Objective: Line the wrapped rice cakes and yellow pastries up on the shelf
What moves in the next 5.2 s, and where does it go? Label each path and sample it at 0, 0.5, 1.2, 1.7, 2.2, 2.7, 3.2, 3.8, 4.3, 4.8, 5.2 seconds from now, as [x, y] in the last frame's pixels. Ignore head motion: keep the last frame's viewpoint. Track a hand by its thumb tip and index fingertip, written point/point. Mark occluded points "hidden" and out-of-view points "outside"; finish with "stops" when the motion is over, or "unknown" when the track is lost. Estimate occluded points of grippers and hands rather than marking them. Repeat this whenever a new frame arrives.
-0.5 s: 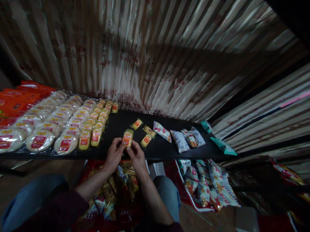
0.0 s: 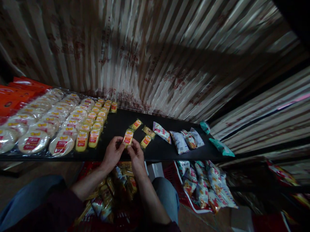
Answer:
wrapped yellow pastry with red label: [128, 137] [126, 133] [124, 126] [120, 123] [120, 123] [119, 117] [116, 113] [115, 110] stops
left hand: [126, 142]/[124, 141] [123, 137]/[122, 136] [124, 131]/[123, 129] [120, 127]/[119, 124] [116, 131]/[115, 122] [116, 124]/[116, 119] [116, 120]/[117, 117] [115, 119]/[116, 114] stops
right hand: [129, 146]/[130, 139] [126, 140]/[128, 135] [124, 134]/[126, 127] [122, 131]/[122, 126] [120, 126]/[120, 124] [118, 122]/[120, 118] [116, 118]/[118, 115] [116, 117]/[117, 115] [116, 117]/[117, 115] [116, 116]/[117, 111] [115, 115]/[117, 110]

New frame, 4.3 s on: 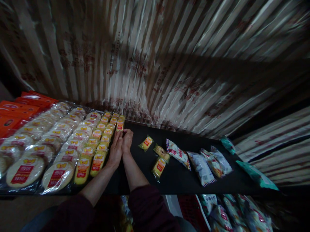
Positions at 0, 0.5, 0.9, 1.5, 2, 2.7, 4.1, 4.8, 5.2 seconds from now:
left hand: [121, 137]/[122, 131] [120, 137]/[122, 131] [121, 136]/[122, 130] [122, 139]/[123, 133] [125, 144]/[127, 140] [131, 185]/[133, 177] outside/[108, 223] [117, 223]/[116, 208] [118, 229]/[119, 202]
right hand: [123, 134]/[123, 131] [122, 133]/[124, 127] [122, 132]/[124, 126] [122, 132]/[124, 127] [127, 143]/[124, 137] [131, 179]/[124, 171] outside/[115, 222] [132, 216]/[129, 204] [131, 212]/[128, 203]

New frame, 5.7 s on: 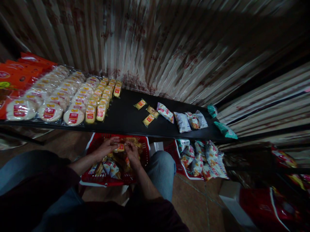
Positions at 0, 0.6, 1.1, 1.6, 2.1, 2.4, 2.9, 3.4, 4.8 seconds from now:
wrapped yellow pastry with red label: [120, 148] [119, 145] [120, 144] [125, 139] [129, 134] [131, 131] [131, 120] [127, 118] [123, 109]
left hand: [120, 145]/[120, 139] [119, 143]/[120, 137] [120, 141]/[119, 137] [124, 137]/[122, 135] [129, 133]/[125, 130] [130, 131]/[128, 129] [131, 124]/[130, 121] [126, 119]/[127, 115] [122, 112]/[120, 110]
right hand: [126, 144]/[125, 143] [121, 151]/[122, 148] [121, 150]/[123, 147] [127, 146]/[127, 142] [130, 141]/[132, 139] [131, 138]/[134, 136] [133, 131]/[134, 127] [134, 127]/[132, 121] [122, 117]/[124, 112]

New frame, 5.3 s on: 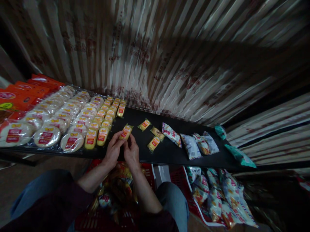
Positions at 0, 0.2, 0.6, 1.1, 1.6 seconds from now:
wrapped yellow pastry with red label: [126, 133] [126, 132] [126, 128] [126, 124] [125, 120]
left hand: [124, 139]/[124, 133] [125, 139]/[125, 132] [125, 136]/[126, 131] [124, 134]/[124, 129] [124, 131]/[125, 126]
right hand: [125, 139]/[127, 132] [125, 139]/[127, 131] [125, 136]/[129, 127] [125, 132]/[128, 126] [125, 127]/[127, 123]

